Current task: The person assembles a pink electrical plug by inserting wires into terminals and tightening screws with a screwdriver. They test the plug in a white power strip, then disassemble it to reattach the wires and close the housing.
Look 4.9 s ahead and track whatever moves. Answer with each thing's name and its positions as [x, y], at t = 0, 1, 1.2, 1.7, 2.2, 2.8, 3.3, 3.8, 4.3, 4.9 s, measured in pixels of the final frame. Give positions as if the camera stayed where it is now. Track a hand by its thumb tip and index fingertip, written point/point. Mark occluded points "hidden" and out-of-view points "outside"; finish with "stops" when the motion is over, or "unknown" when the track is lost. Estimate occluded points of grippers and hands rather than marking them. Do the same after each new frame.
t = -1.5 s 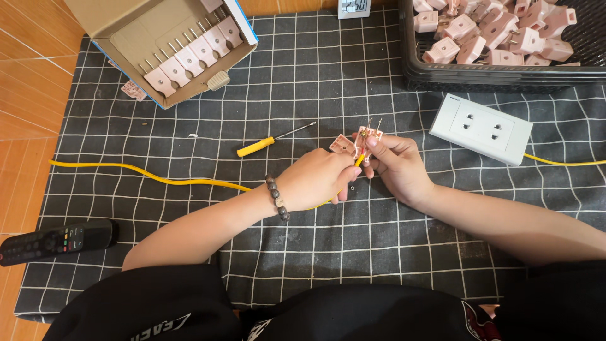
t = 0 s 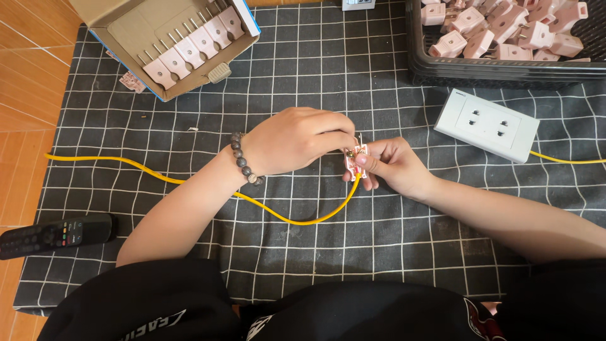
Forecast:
pink plug with yellow cable: [356, 162] [355, 168] [355, 168] [362, 173] [373, 136] [371, 132] [377, 128] [384, 131] [381, 137] [363, 151]
left hand: [342, 138]/[347, 144] [349, 151]/[353, 155] [349, 151]/[353, 157] [351, 153]/[355, 161] [370, 156]/[366, 156] [362, 147]/[354, 149] [362, 142]/[359, 140] [367, 153]/[377, 159] [373, 160]/[370, 169] [371, 150]/[379, 120]
right hand: [353, 154]/[349, 171] [354, 165]/[346, 174] [353, 168]/[346, 175] [354, 172]/[354, 174] [372, 132]/[367, 139] [368, 128]/[367, 140] [374, 128]/[373, 138] [380, 130]/[370, 133] [379, 139]/[370, 139] [362, 156]/[355, 150]

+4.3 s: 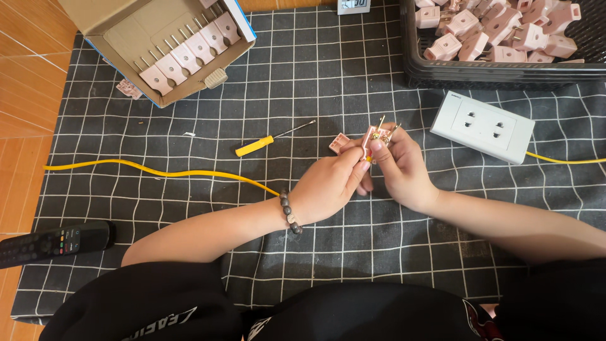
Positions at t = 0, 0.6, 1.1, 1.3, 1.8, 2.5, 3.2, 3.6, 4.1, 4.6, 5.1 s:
pink plug with yellow cable: [377, 141] [359, 156] [353, 156] [352, 155] [357, 151] [360, 152] [358, 154] [358, 151] [356, 151] [356, 149] [358, 157]
pink plug cover half: [339, 143] hidden hidden hidden hidden [320, 139] [359, 150] [359, 149] [357, 149] [356, 147] [358, 157]
left hand: [370, 165]/[367, 174] [367, 155]/[375, 125] [363, 141]/[365, 141] [362, 139]/[365, 138] [336, 158]/[344, 144] [325, 157]/[324, 124] [354, 171]/[360, 151] [354, 166]/[360, 153] [346, 164]/[356, 154] [350, 164]/[368, 130] [367, 166]/[372, 139]
right hand: [375, 144]/[367, 143] [359, 160]/[352, 155] [347, 162]/[342, 153] [346, 159]/[341, 154] [353, 151]/[347, 154] [354, 149]/[350, 154] [354, 150]/[346, 149] [354, 149]/[345, 146] [361, 158]/[342, 142] [351, 158]/[344, 145] [352, 173]/[356, 169]

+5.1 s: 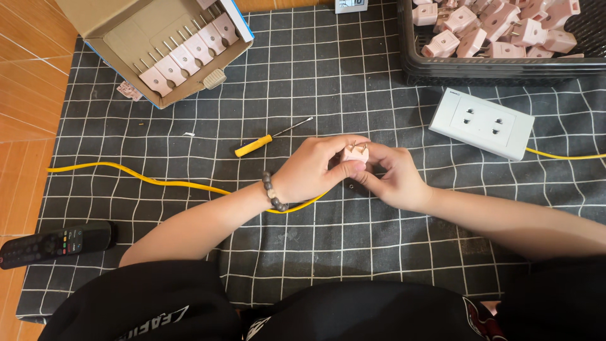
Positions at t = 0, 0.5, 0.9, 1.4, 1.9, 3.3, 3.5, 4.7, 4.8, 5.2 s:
pink plug with yellow cable: [355, 155] [355, 145] [356, 139] [355, 137] [355, 139] [348, 133] [334, 116] [347, 133] [349, 139] [351, 138]
pink plug cover half: [355, 155] [355, 145] [356, 138] [355, 136] [355, 138] hidden hidden hidden hidden hidden
left hand: [364, 164]/[368, 138] [326, 128]/[329, 126] [314, 147]/[315, 142] [316, 143]/[319, 138] [318, 140]/[314, 137] [347, 142]/[352, 121] [338, 122]/[337, 102] [348, 139]/[352, 117] [350, 144]/[353, 120] [353, 143]/[356, 120]
right hand: [350, 172]/[353, 168] [343, 156]/[345, 144] [348, 147]/[346, 138] [346, 148]/[344, 136] [346, 152]/[345, 140] [348, 152]/[347, 135] [351, 185]/[348, 178] [359, 134]/[357, 121] [366, 127]/[365, 116] [362, 132]/[359, 121]

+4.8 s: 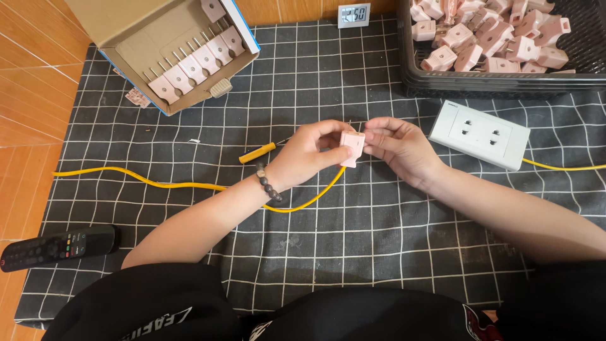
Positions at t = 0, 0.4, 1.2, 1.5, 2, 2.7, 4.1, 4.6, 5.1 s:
yellow-handled screwdriver: [265, 149] [265, 149] [265, 149] [265, 149] [268, 126] [273, 92] [349, 158] [344, 161] [350, 152]
left hand: [352, 152]/[355, 129] [355, 151]/[358, 129] [356, 150]/[358, 128] [352, 143]/[352, 125] [335, 148]/[338, 130] [252, 89]/[261, 89] [333, 167]/[333, 171] [365, 185]/[351, 158] [352, 167]/[338, 155]
right hand: [367, 136]/[366, 126] [364, 141]/[360, 130] [365, 141]/[357, 129] [359, 151]/[349, 126] [357, 150]/[359, 121] [353, 153]/[376, 149] [350, 157]/[387, 158] stops

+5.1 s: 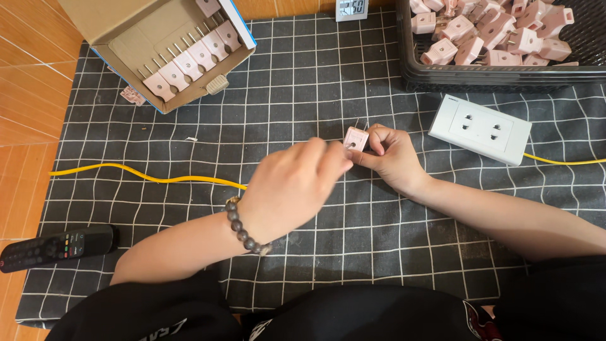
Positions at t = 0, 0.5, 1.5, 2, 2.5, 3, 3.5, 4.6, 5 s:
pink plug with yellow cable: [355, 141] [355, 141] [355, 142] [355, 141] [356, 141] [359, 141] [355, 140] [368, 132] [392, 156]
yellow-handled screwdriver: [347, 152] [345, 155] [341, 161] [332, 161] [324, 162] [327, 158] [329, 158] [252, 100] [252, 100]
left hand: [350, 165]/[336, 153] [342, 174]/[350, 179] [340, 173]/[350, 187] [350, 170]/[356, 165] [353, 169]/[344, 133] [352, 164]/[354, 134] [322, 153]/[346, 142] [309, 103]/[318, 97] [354, 163]/[351, 118]
right hand: [350, 153]/[385, 154] [350, 153]/[384, 154] [350, 154]/[384, 154] [351, 152]/[383, 153] [351, 154]/[383, 154] [352, 155]/[382, 154] [352, 156]/[381, 153] [369, 126]/[361, 118] [413, 145]/[399, 136]

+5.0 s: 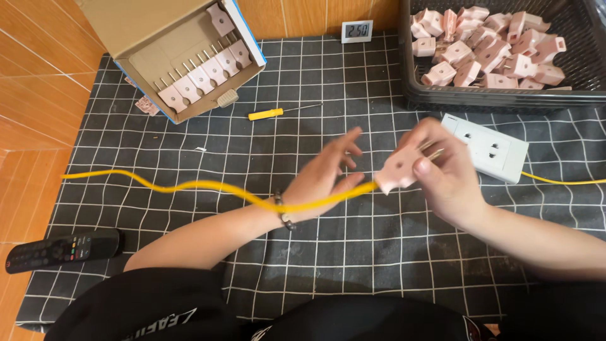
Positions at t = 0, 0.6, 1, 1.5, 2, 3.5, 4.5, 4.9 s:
pink plug with yellow cable: [399, 169] [373, 174] [347, 141] [327, 134] [358, 145] [353, 149] stops
white power strip: [489, 149] [489, 149] [463, 152] [367, 153] [368, 160] [375, 152] stops
left hand: [361, 175]/[359, 132] [364, 182]/[367, 174] [339, 150]/[339, 138] [321, 136]/[324, 121] [365, 155]/[364, 136] [358, 184]/[356, 133] stops
right hand: [419, 158]/[406, 150] [405, 172]/[433, 124] [456, 172]/[464, 131] [363, 180]/[360, 119] [355, 182]/[359, 117] [374, 180]/[373, 133] stops

